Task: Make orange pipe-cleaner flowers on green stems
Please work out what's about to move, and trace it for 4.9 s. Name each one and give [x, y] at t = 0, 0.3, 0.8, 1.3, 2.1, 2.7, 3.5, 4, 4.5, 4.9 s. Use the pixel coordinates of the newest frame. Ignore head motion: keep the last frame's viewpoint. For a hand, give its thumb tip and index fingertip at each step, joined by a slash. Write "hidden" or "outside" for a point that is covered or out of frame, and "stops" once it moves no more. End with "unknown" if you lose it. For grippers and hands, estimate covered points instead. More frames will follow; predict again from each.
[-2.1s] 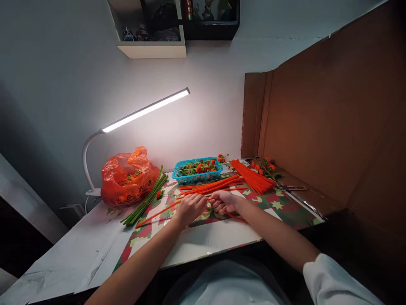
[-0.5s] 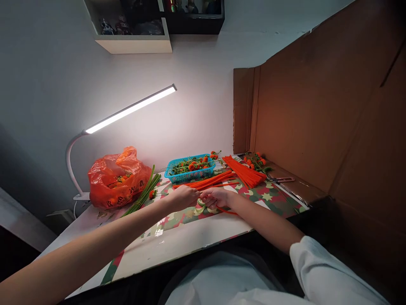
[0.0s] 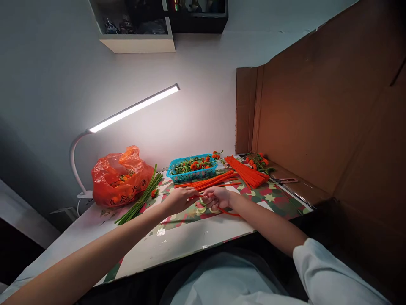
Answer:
long orange pipe cleaner: [199, 196] [199, 195] [198, 200] [198, 202] [199, 202] [199, 203] [199, 204] [198, 206] [198, 184] [201, 183]
left hand: [198, 197]/[198, 197] [197, 196]/[196, 199] [194, 202]/[191, 205] [194, 202]/[190, 207] [195, 202]/[191, 207] [195, 202]/[191, 207] [195, 204]/[191, 208] [193, 209]/[192, 213] [192, 192]/[193, 199] [199, 188]/[199, 193]
right hand: [202, 196]/[211, 195] [201, 197]/[209, 198] [198, 202]/[206, 203] [198, 204]/[205, 203] [199, 205]/[205, 203] [199, 204]/[205, 204] [202, 206]/[205, 209] [200, 210]/[203, 214] [206, 187]/[204, 184] [201, 186]/[201, 188]

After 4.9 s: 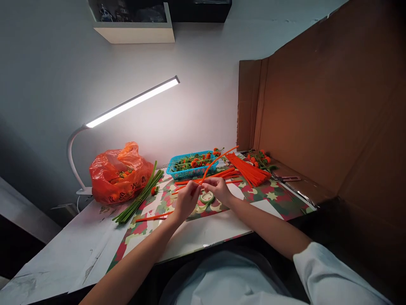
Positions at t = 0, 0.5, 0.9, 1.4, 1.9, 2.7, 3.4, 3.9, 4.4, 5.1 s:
long orange pipe cleaner: [202, 181] [201, 186] [202, 188] [201, 187] [201, 186] [220, 172] [208, 160] [208, 177] [197, 184] [197, 187]
thin wooden stick: [200, 192] [200, 192] [200, 192] [200, 192] [200, 192] [200, 192] [200, 192] [200, 192] [200, 192] [189, 196]
left hand: [200, 187]/[199, 192] [202, 190]/[198, 197] [202, 191]/[198, 197] [201, 191]/[196, 196] [201, 190]/[199, 195] [194, 188]/[194, 188] [179, 182]/[176, 178] [185, 186]/[188, 189] [182, 183]/[182, 188] [186, 189]/[189, 189]
right hand: [202, 185]/[201, 186] [203, 188]/[203, 190] [203, 191]/[204, 192] [201, 189]/[202, 191] [200, 187]/[202, 189] [234, 157]/[235, 162] [243, 159]/[260, 153] [228, 164]/[235, 153] [210, 182]/[214, 187] [205, 185]/[203, 185]

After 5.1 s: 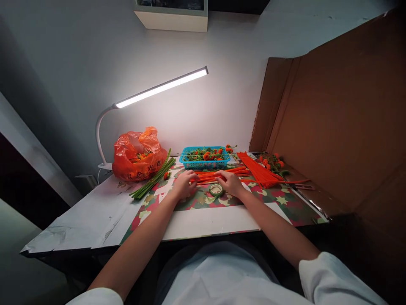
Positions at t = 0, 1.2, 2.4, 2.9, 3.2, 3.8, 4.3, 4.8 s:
long orange pipe cleaner: [208, 178] [213, 177] [204, 173] [217, 182] [206, 174] [209, 174] [211, 161] [202, 145]
thin wooden stick: [204, 183] [202, 162] [203, 160] [222, 184] [209, 169] [215, 169] [221, 127] [214, 107]
left hand: [197, 178]/[200, 179] [201, 171]/[203, 168] [202, 170]/[198, 176] [213, 188]/[206, 192] [207, 176]/[198, 181] [209, 180]/[200, 184] [208, 159]/[202, 167] [201, 145]/[200, 152]
right hand: [216, 178]/[214, 177] [219, 180]/[218, 185] [207, 178]/[209, 183] [221, 178]/[225, 182] [212, 176]/[216, 182] [214, 177]/[218, 181] [213, 162]/[214, 168] [207, 145]/[204, 148]

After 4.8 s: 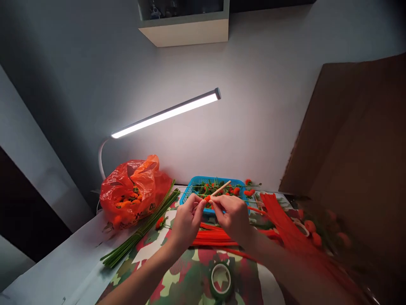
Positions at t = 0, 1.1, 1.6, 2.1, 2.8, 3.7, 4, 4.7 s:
long orange pipe cleaner: [207, 199] [219, 191] [218, 196] [219, 219] [220, 212] [219, 199] [218, 216] [216, 191]
thin wooden stick: [216, 191] [230, 184] [225, 196] [236, 228] [234, 215] [232, 197] [227, 220] [226, 187]
left hand: [205, 200]/[203, 210] [213, 188]/[209, 199] [214, 198]/[207, 204] [214, 213]/[205, 219] [215, 205]/[207, 211] [213, 197]/[210, 209] [214, 211]/[202, 222] [211, 190]/[209, 204]
right hand: [213, 202]/[210, 204] [223, 191]/[225, 201] [224, 197]/[224, 201] [222, 217]/[226, 221] [225, 211]/[228, 216] [224, 201]/[225, 208] [224, 212]/[225, 216] [226, 193]/[224, 200]

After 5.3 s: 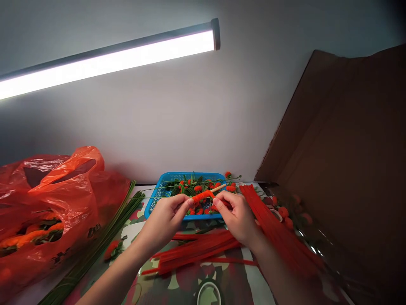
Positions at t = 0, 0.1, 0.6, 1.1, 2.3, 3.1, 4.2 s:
long orange pipe cleaner: [202, 197] [202, 195] [205, 231] [202, 213] [206, 196] [211, 201] [211, 201]
thin wooden stick: [212, 191] [212, 190] [219, 233] [211, 212] [216, 191] [220, 195] [222, 196]
left hand: [194, 200]/[189, 215] [195, 199]/[191, 215] [197, 229]/[183, 245] [194, 215]/[181, 229] [193, 206]/[190, 209] [197, 209]/[195, 212] [196, 210]/[196, 209]
right hand: [214, 199]/[217, 212] [214, 198]/[215, 210] [215, 229]/[216, 232] [214, 211]/[212, 215] [219, 192]/[217, 197] [223, 197]/[229, 208] [223, 201]/[219, 201]

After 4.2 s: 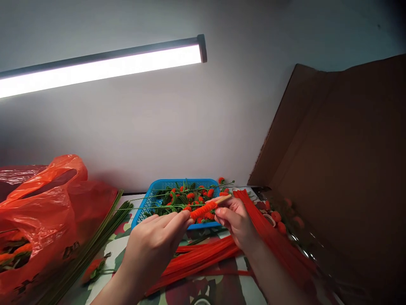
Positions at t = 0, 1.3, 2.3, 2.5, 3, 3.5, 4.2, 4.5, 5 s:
long orange pipe cleaner: [203, 210] [206, 216] [204, 223] [204, 224] [203, 222] [204, 219] [203, 217] [204, 219] [206, 221]
thin wooden stick: [214, 204] [216, 214] [216, 221] [213, 223] [214, 220] [214, 217] [215, 213] [215, 215] [216, 217]
left hand: [187, 220]/[187, 220] [191, 221]/[187, 225] [185, 229]/[182, 230] [186, 230]/[183, 229] [185, 227]/[183, 227] [188, 223]/[186, 224] [193, 224]/[193, 236] [193, 226]/[194, 232] [196, 228]/[196, 234]
right hand: [215, 210]/[211, 209] [219, 214]/[219, 214] [216, 223]/[218, 222] [217, 224]/[221, 224] [215, 221]/[217, 223] [214, 219]/[213, 217] [213, 221]/[210, 211] [213, 218]/[212, 217] [215, 220]/[215, 219]

